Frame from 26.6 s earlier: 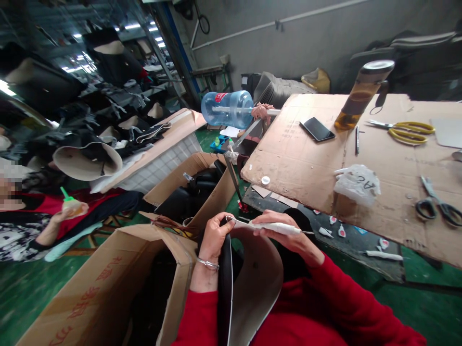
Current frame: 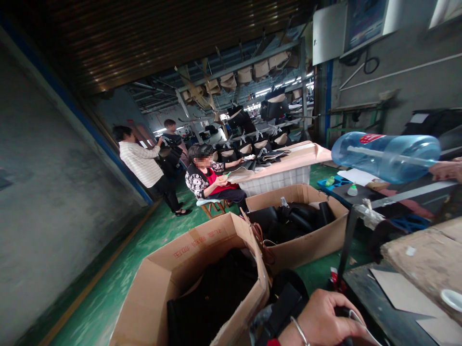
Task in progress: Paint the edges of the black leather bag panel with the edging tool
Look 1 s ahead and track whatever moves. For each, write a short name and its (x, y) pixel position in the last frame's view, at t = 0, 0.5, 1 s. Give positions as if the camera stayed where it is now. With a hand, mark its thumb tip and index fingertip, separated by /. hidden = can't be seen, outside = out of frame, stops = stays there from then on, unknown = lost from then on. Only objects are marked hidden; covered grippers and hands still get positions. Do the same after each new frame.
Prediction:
black leather bag panel with beige lining: (355, 334) (356, 335) outside
left hand: (381, 340)/(371, 326) (378, 340)/(371, 326) (362, 320)/(362, 320)

